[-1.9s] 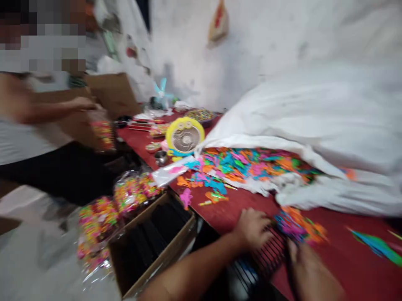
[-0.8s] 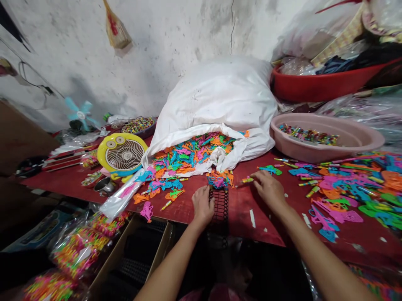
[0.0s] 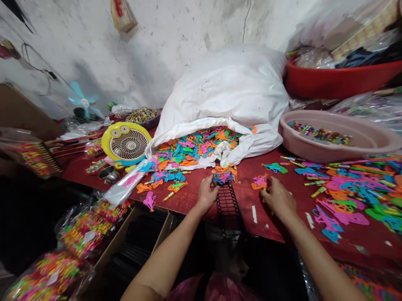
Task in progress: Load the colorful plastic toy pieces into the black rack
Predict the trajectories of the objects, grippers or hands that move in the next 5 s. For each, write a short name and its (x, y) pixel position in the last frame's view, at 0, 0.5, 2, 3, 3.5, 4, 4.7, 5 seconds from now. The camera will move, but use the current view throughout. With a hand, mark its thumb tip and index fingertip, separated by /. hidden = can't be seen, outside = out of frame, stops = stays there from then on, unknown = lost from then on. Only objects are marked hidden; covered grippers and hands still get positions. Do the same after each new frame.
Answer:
black plastic rack: (227, 203) (241, 196) (243, 188) (248, 188) (240, 190) (233, 192) (233, 200) (223, 199)
pink and orange toy pieces: (260, 182) (263, 175) (226, 184) (229, 186) hidden hidden hidden hidden
green and blue toy pieces: (276, 168) (276, 168) (276, 168) (276, 168) (276, 168) (276, 168) (276, 168) (271, 188)
left hand: (217, 187)/(217, 180) (219, 192)/(214, 193) (221, 202)/(222, 201) (231, 190)/(225, 176) unknown
right hand: (263, 189)/(268, 181) (264, 184)/(265, 184) (227, 197)/(226, 198) (232, 199)/(227, 198) unknown

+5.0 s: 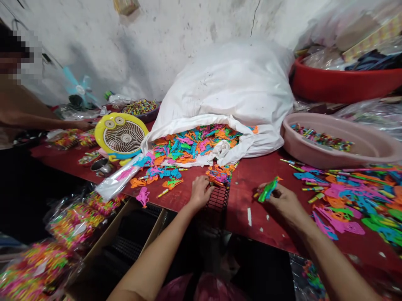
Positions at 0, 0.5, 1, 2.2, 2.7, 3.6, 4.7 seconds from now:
black plastic rack: (218, 199) (215, 209) (215, 211) (217, 211) (215, 212) (221, 208) (220, 201)
green and blue toy pieces: (268, 191) (244, 189) (228, 187) (229, 184) (228, 183) hidden hidden
left hand: (213, 187)/(212, 186) (216, 187)/(215, 188) (216, 187)/(216, 187) (216, 188)/(216, 188) (215, 189)/(217, 186) (233, 180)/(235, 169) (213, 201)/(211, 187)
right hand: (260, 195)/(260, 189) (236, 194)/(238, 196) (227, 194)/(232, 200) (227, 191)/(232, 198) (228, 191)/(232, 193) (233, 199)/(231, 202) (312, 209)/(307, 197)

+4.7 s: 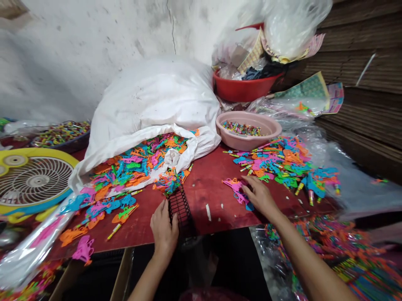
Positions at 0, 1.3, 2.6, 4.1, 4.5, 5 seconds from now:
black plastic rack: (180, 209) (188, 198) (203, 188) (201, 189) (205, 191) (206, 190)
pink and blue toy pieces: (251, 187) (192, 206) (196, 194) (192, 194) (194, 191) (190, 190)
left hand: (174, 213)/(169, 199) (194, 212)/(197, 207) (191, 211)/(189, 214) (182, 219)/(185, 215) (180, 214)/(180, 213) (199, 200)/(193, 189)
right hand: (246, 184)/(242, 176) (205, 201)/(196, 198) (198, 203)/(205, 209) (193, 206)/(197, 209) stops

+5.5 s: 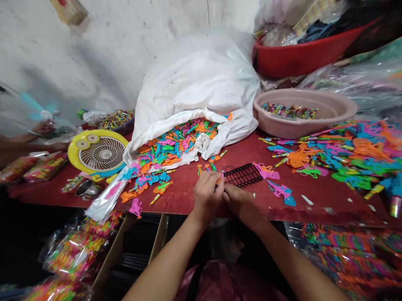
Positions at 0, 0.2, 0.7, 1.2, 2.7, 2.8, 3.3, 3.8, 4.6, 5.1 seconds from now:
black plastic rack: (239, 176) (240, 180) (236, 191) (235, 193) (213, 199) stops
pink and blue toy pieces: (219, 177) (218, 178) (214, 180) (211, 182) (207, 176) (208, 175) (212, 173) stops
orange toy pieces: (298, 159) (298, 159) (298, 159) (298, 159) (298, 159) (298, 159) (277, 168) (241, 174) (229, 177) (227, 173)
right hand: (225, 192)/(222, 192) (225, 194)/(222, 191) (226, 199)/(225, 201) (227, 200)/(224, 201) (276, 162)/(283, 157) (281, 162)/(285, 157) (259, 176)/(259, 173) (231, 182)/(236, 192) (223, 183)/(225, 185) (224, 181)/(228, 184)

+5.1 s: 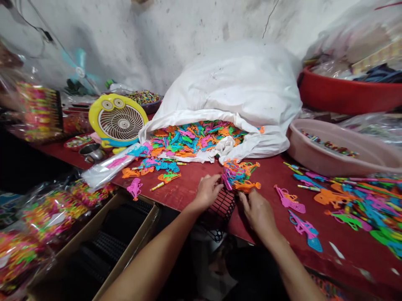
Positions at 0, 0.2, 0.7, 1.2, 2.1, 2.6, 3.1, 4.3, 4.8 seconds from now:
black plastic rack: (222, 205) (221, 206) (222, 204) (223, 204) (228, 217) (215, 208) (213, 206) (212, 193) (195, 189)
orange toy pieces: (247, 186) (245, 186) (245, 187) (245, 187) (254, 183) (241, 183) (241, 185) (225, 182) hidden
left hand: (222, 184)/(224, 182) (222, 185)/(224, 182) (222, 186)/(223, 183) (221, 185)/(224, 184) (255, 187)/(253, 182) (241, 185)/(240, 184) (239, 186)/(237, 185) (225, 183)/(226, 180) (219, 191)/(218, 184)
right hand: (241, 192)/(242, 198) (241, 193)/(245, 197) (241, 193)/(244, 197) (240, 194)/(242, 197) (241, 191)/(239, 191) (231, 191)/(230, 191) (230, 191)/(229, 191) (219, 185)/(219, 189) (220, 189)/(216, 187)

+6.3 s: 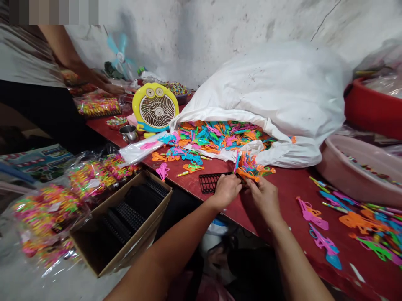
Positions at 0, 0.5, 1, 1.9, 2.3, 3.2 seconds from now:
black plastic rack: (215, 183) (218, 179) (220, 178) (225, 184) (256, 203) (266, 214)
left hand: (241, 185)/(240, 187) (241, 185)/(241, 188) (234, 182)/(237, 166) (242, 196)/(241, 185) (276, 236)/(276, 219) (253, 206)/(248, 186)
right hand: (248, 180)/(246, 184) (249, 180)/(246, 184) (258, 192)/(255, 181) (256, 188)/(257, 180) (276, 210)/(278, 198) (277, 195)/(273, 184)

